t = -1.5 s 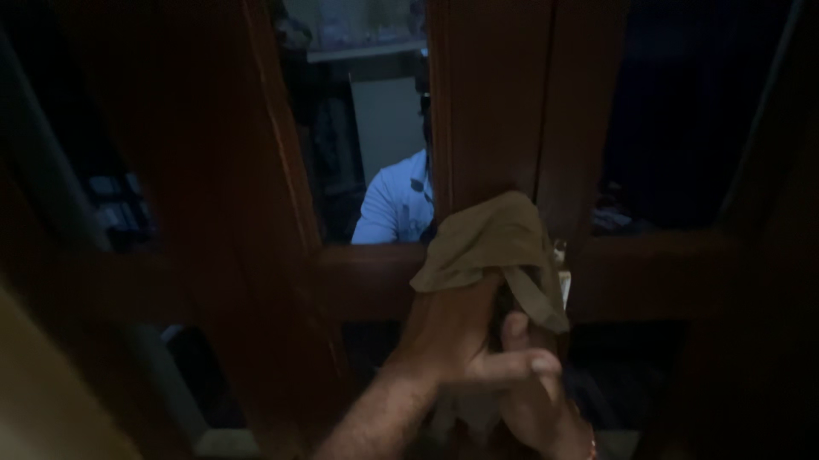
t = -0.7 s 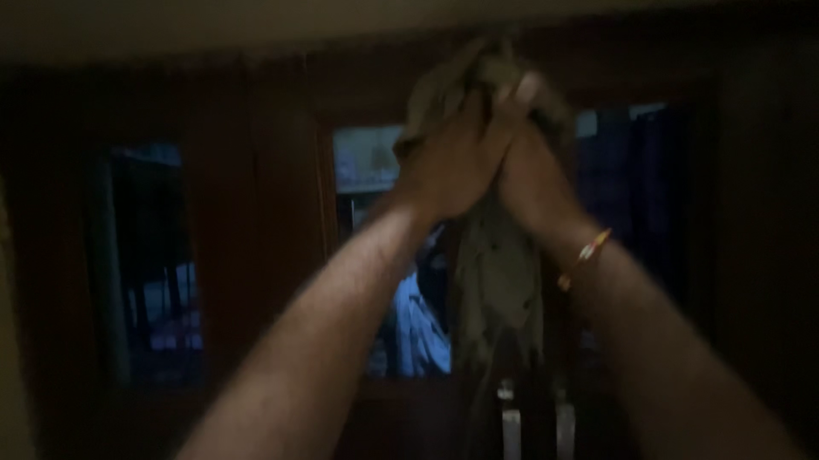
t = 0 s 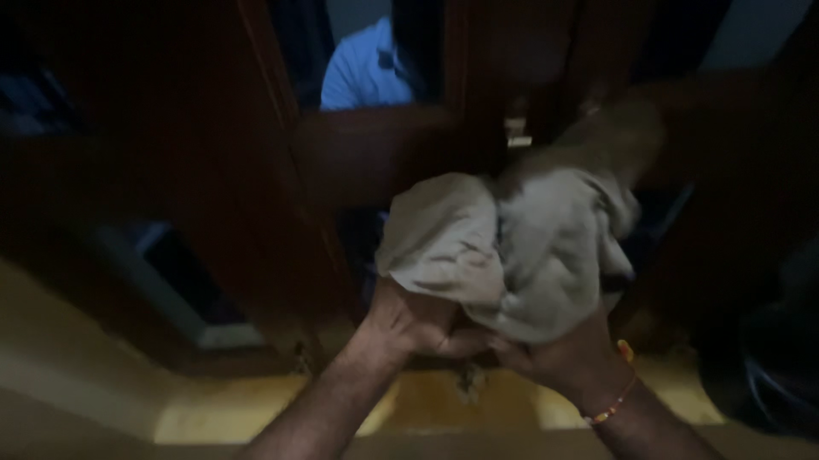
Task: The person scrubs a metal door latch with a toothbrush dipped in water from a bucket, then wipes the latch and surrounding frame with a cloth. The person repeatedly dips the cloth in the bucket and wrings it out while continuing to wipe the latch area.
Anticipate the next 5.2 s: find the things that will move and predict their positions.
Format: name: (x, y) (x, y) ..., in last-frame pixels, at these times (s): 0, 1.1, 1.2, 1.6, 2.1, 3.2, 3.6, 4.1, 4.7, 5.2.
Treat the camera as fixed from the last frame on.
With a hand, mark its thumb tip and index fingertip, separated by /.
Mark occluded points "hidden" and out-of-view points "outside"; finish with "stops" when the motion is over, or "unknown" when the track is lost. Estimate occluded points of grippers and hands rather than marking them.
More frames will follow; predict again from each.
grey-brown cloth: (512, 243) (462, 379) (470, 384) (476, 384) (486, 388) (378, 451) outside outside outside outside
small blue bucket: (770, 364) (770, 364) (770, 364) (770, 364) (771, 353) (586, 391) (342, 402) (209, 393) (213, 389) (208, 405)
red and white toothbrush: hidden (792, 360) (792, 360) (792, 360) (792, 360) (584, 388) (320, 403) (189, 394) (189, 388) (194, 397)
left hand: (505, 340)/(486, 249) (477, 438)/(469, 388) outside/(463, 417) (474, 405)/(465, 386) (484, 402)/(481, 380) (365, 448)/(356, 420) outside outside outside/(234, 457) (168, 458)/(176, 456)
right hand: (490, 322)/(505, 275) (479, 415)/(477, 379) (489, 423)/(481, 384) (599, 406)/(594, 397) (795, 384)/(746, 398) (648, 450)/(646, 426) (393, 401)/(399, 432) (255, 388)/(255, 421) (262, 366)/(278, 387) (249, 375)/(273, 391)

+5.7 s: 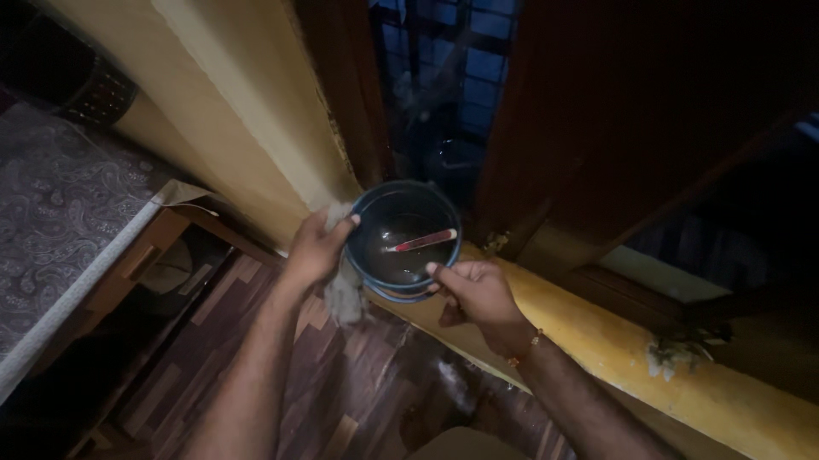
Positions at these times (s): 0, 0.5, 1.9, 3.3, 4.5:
grey-brown cloth: (342, 281) (330, 261) (400, 326) (394, 327) (299, 326)
small blue bucket: (404, 239) (395, 232) (381, 250) stops
red and white toothbrush: (421, 241) (407, 246) (407, 254) (415, 259) (504, 349)
left hand: (353, 218)/(356, 216) (312, 201)/(325, 224) (352, 271)/(405, 268) (366, 277)/(388, 279) (285, 322)/(286, 296)
right hand: (434, 267)/(437, 290) (395, 275)/(381, 288) (421, 260)/(432, 247) (478, 277)/(476, 257) (489, 364)/(483, 350)

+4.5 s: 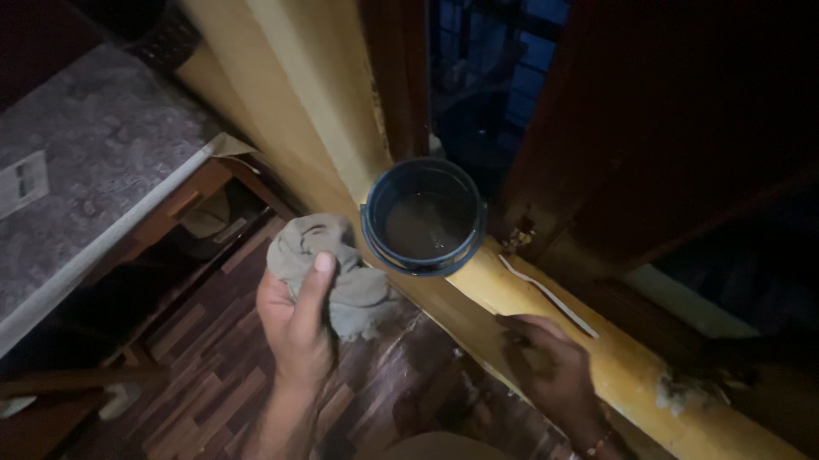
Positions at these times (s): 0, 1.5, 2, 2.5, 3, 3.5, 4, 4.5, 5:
grey-brown cloth: (333, 275) (432, 245) (466, 239) (452, 269) (450, 254) (453, 262) (466, 250) (461, 275) (478, 244)
left hand: (321, 269)/(323, 244) (422, 275)/(418, 280) (445, 269)/(425, 230) (427, 281)/(403, 261) (431, 274)/(432, 284) (428, 269)/(430, 276) (428, 267)/(429, 274) (429, 272)/(431, 279) (460, 264)/(451, 220)
right hand: (502, 345)/(498, 331) (454, 244)/(450, 247) (495, 229)/(491, 214) (475, 278)/(459, 270) (472, 254)/(454, 236) (465, 252)/(469, 251) (501, 264)/(484, 239) (471, 258)/(444, 239) (512, 222)/(492, 210)

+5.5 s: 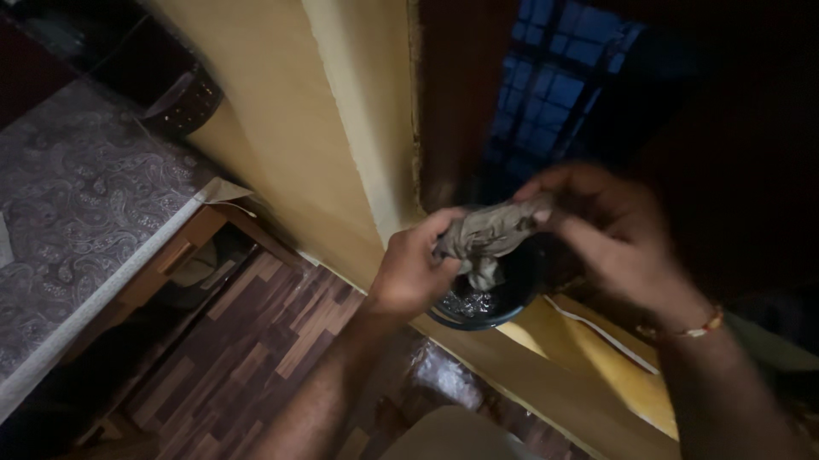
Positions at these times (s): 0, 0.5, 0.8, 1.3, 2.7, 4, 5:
grey-brown cloth: (486, 239) (458, 284) (456, 278) (490, 236) (493, 250) (479, 249) (474, 259)
left hand: (457, 257)/(470, 211) (435, 261)/(460, 226) (428, 262)/(450, 220) (459, 261)/(472, 218) (457, 242)/(470, 216) (459, 233)/(461, 220) (459, 229)/(476, 219)
right hand: (537, 216)/(524, 192) (469, 262)/(463, 267) (478, 263)/(456, 254) (520, 212)/(499, 192) (532, 212)/(516, 206) (509, 259)/(520, 215) (498, 260)/(501, 231)

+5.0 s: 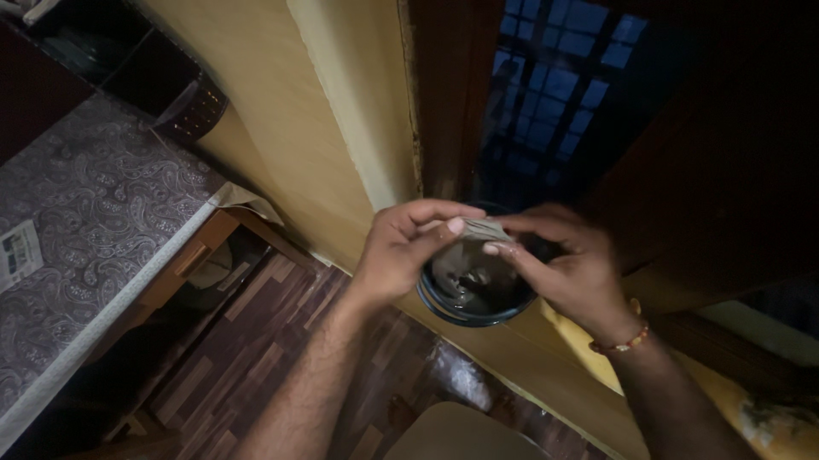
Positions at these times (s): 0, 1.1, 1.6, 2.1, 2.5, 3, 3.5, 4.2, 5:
grey-brown cloth: (473, 253) (480, 252) (500, 251) (512, 245) (502, 237) (534, 224) (515, 246) (501, 241) (496, 229)
left hand: (458, 224)/(475, 213) (467, 245)/(479, 220) (470, 218)/(477, 214) (457, 213)/(465, 204) (496, 210)/(494, 199) (483, 245)/(466, 223) (491, 221)/(473, 207) (487, 209)/(492, 199) (487, 188)/(485, 175)
right hand: (498, 253)/(500, 225) (513, 227)/(511, 211) (529, 233)/(531, 228) (558, 206)/(550, 193) (516, 244)/(534, 239) (606, 164)/(592, 156) (541, 215)/(550, 201) (517, 251)/(529, 212) (513, 237)/(523, 221)

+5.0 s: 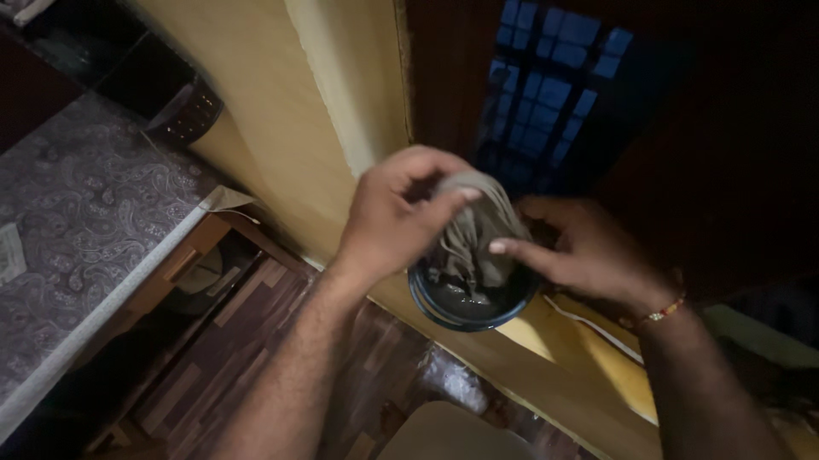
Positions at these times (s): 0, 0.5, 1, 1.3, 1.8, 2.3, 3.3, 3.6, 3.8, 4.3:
grey-brown cloth: (479, 233) (492, 254) (466, 237) (478, 257) (461, 238) (486, 259) (484, 256) (463, 248) (462, 244) (461, 231)
left hand: (469, 193)/(466, 180) (496, 247)/(489, 201) (448, 198)/(443, 190) (488, 240)/(485, 211) (434, 178)/(433, 179) (495, 253)/(482, 226) (499, 246)/(487, 219) (461, 202)/(449, 199) (452, 190)/(443, 189) (429, 179)/(419, 181)
right hand: (496, 240)/(505, 224) (495, 203)/(492, 211) (520, 222)/(518, 230) (485, 221)/(490, 216) (522, 232)/(523, 231) (500, 211)/(498, 209) (519, 205)/(507, 205) (503, 258)/(517, 245) (511, 256)/(532, 227) (527, 199)/(531, 173)

